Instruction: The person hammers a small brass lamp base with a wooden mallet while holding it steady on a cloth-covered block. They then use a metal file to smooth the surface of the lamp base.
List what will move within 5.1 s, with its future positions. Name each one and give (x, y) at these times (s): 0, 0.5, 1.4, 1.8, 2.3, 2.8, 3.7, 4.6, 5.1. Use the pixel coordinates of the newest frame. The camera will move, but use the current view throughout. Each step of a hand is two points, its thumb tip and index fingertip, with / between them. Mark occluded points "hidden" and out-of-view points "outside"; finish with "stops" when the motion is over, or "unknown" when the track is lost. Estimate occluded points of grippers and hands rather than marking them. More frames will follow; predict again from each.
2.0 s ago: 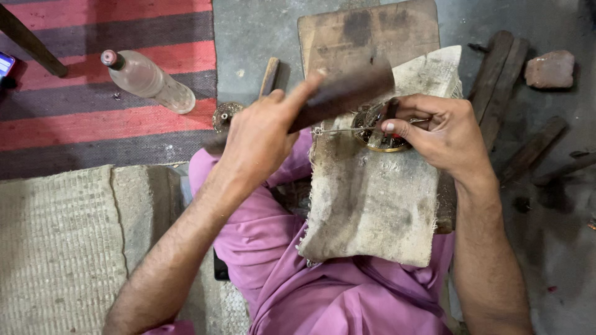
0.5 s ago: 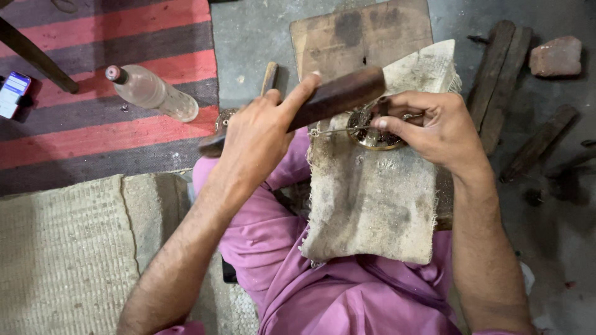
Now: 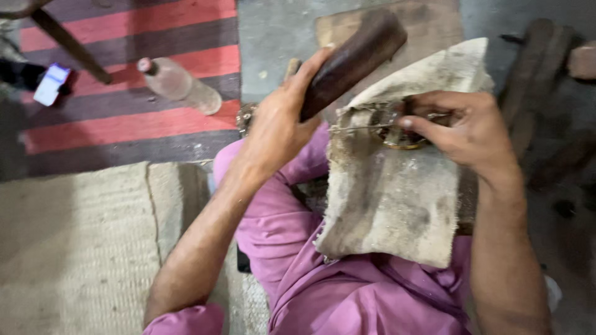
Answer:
dark wooden mallet: (326, 86) (284, 173) (333, 221) (333, 221) (333, 221) (263, 142) (180, 65) (219, 59) (244, 57)
dark metal punch tool: (400, 114) (465, 92) (461, 117) (477, 124) (460, 113) (357, 90) (290, 77) (309, 79) (341, 84)
conical brass lamp base: (404, 126) (404, 126) (411, 124) (402, 128) (390, 129) stops
left hand: (310, 111)/(337, 58) (303, 190)/(301, 140) (436, 138)/(429, 103) (420, 131)/(432, 113) (337, 161)/(339, 135) (284, 167)/(274, 148) (238, 93)/(224, 47) (254, 84)/(255, 39) (271, 83)/(275, 36)
right hand: (407, 123)/(410, 108) (468, 96)/(470, 94) (462, 117)/(462, 111) (475, 124)/(463, 120) (457, 113)/(461, 93) (353, 90)/(355, 78) (292, 76)/(289, 66) (305, 75)/(309, 65) (341, 81)/(344, 73)

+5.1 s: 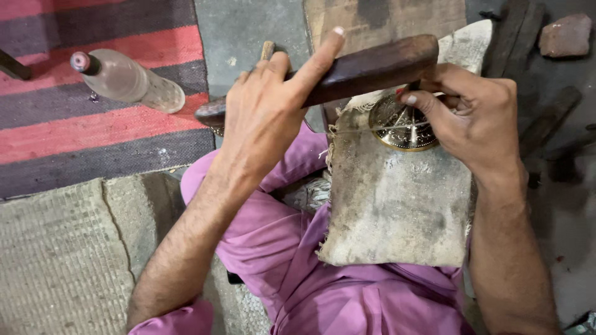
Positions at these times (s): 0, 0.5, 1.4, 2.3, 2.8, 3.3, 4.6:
dark wooden mallet: (321, 84) (382, 69) (466, 46) (485, 30) (512, 6) (495, 9) (411, 171)
dark metal punch tool: (413, 96) (438, 89) (478, 78) (502, 68) (508, 60) (517, 48) outside
left hand: (307, 96)/(333, 32) (332, 93)/(372, 30) (389, 86)/(450, 3) (428, 61)/outside (458, 49)/outside (451, 41)/outside (437, 175)/(422, 133)
right hand: (413, 91)/(417, 80) (437, 94)/(444, 76) (485, 83)/(479, 72) (511, 73)/(503, 55) (517, 68)/(510, 54) (523, 57)/(515, 42) outside/(595, 55)

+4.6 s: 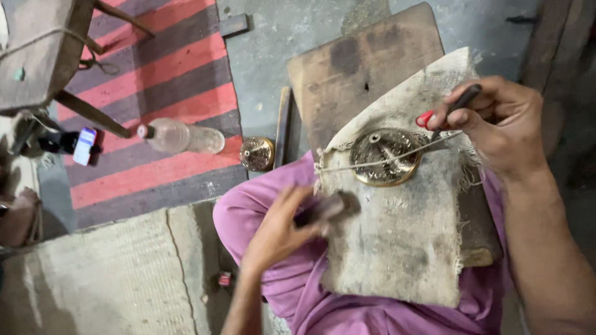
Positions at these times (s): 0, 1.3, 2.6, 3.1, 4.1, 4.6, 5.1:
dark wooden mallet: (307, 219) (228, 274) (178, 198) (206, 185) (262, 158) (269, 162) (286, 145)
dark metal punch tool: (455, 110) (292, 185) (281, 177) (296, 175) (343, 155) (356, 155) (366, 149)
left hand: (326, 224)/(315, 184) (263, 250)/(241, 204) (211, 192)/(181, 157) (224, 189)/(205, 154) (254, 174)/(249, 130) (264, 168)/(264, 124) (269, 159)/(284, 113)
right hand: (453, 114)/(452, 107) (289, 192)/(285, 175) (283, 177)/(282, 164) (297, 179)/(292, 160) (347, 163)/(342, 148) (363, 160)/(355, 149) (373, 159)/(364, 146)

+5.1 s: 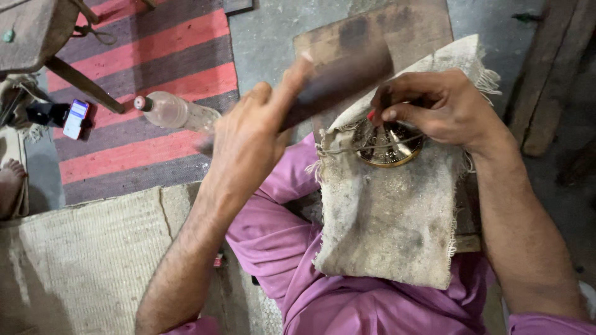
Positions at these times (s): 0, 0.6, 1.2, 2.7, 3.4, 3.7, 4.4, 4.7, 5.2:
dark wooden mallet: (303, 100) (315, 84) (317, 77) (278, 229) (278, 229) (269, 214) (243, 132) (252, 131) (262, 135)
dark metal punch tool: (381, 110) (391, 106) (400, 95) (418, 78) (326, 137) (314, 131) (316, 130) (320, 131) (330, 132)
left hand: (284, 115)/(306, 62) (293, 105)/(324, 46) (299, 96)/(335, 36) (367, 214)/(364, 137) (299, 206)/(279, 163) (273, 233)/(267, 199) (240, 156)/(213, 104) (237, 151)/(230, 103) (244, 144)/(245, 101)
right hand: (388, 119)/(379, 107) (400, 115)/(389, 104) (408, 106)/(394, 97) (415, 70)/(419, 63) (323, 143)/(321, 128) (309, 136)/(308, 120) (314, 135)/(315, 120) (318, 136)/(318, 119) (332, 133)/(328, 119)

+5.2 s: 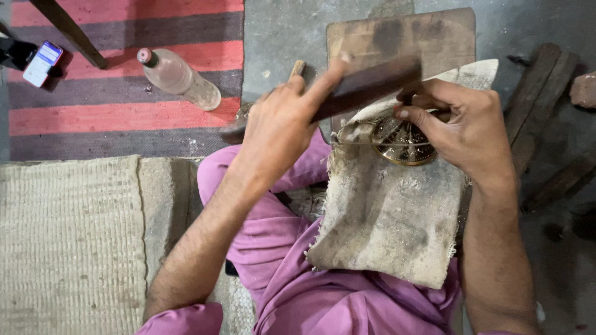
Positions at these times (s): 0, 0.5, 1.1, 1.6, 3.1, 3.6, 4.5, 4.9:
dark wooden mallet: (328, 100) (334, 94) (345, 90) (359, 81) (362, 80) (365, 62) (314, 173) (303, 202)
dark metal punch tool: (403, 107) (413, 103) (427, 100) (440, 100) (467, 99) (471, 98) (536, 59) (518, 61)
left hand: (308, 105)/(341, 53) (320, 109)/(348, 47) (339, 103)/(373, 42) (351, 95)/(398, 37) (390, 83)/(447, 22) (391, 80)/(454, 24) (355, 197)/(360, 148) (449, 168)/(425, 109)
right hand: (406, 108)/(404, 93) (414, 108)/(412, 93) (429, 108)/(427, 96) (443, 109)/(438, 95) (473, 111)/(461, 97) (476, 109)/(465, 97) (541, 52)/(537, 44) (520, 56)/(521, 48)

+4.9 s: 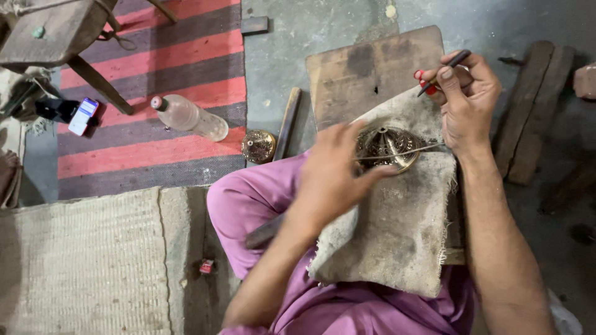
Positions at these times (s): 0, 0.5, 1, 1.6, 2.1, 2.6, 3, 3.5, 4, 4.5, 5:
dark wooden mallet: (293, 219) (293, 219) (293, 219) (281, 194) (289, 117) (292, 119) (296, 118) (295, 109) (299, 117) (308, 114) (316, 101)
dark metal punch tool: (443, 73) (435, 75) (370, 119) (342, 118) (344, 121) (349, 122) (358, 121) (364, 120) (371, 120) (377, 122) (381, 118)
left hand: (389, 175)/(359, 124) (393, 182)/(373, 116) (362, 181)/(347, 123) (281, 207)/(275, 186) (265, 142)/(260, 89) (265, 131)/(274, 84) (273, 131)/(287, 87) (283, 130)/(276, 74) (283, 119)/(304, 81) (294, 122)/(311, 77) (292, 122)/(312, 66)
right hand: (443, 68)/(443, 60) (435, 70)/(436, 64) (369, 126)/(368, 115) (336, 122)/(338, 108) (346, 123)/(343, 115) (352, 123)/(349, 113) (360, 123)/(358, 112) (366, 127)/(363, 117) (373, 129)/(369, 116) (382, 130)/(377, 116) (385, 127)/(378, 113)

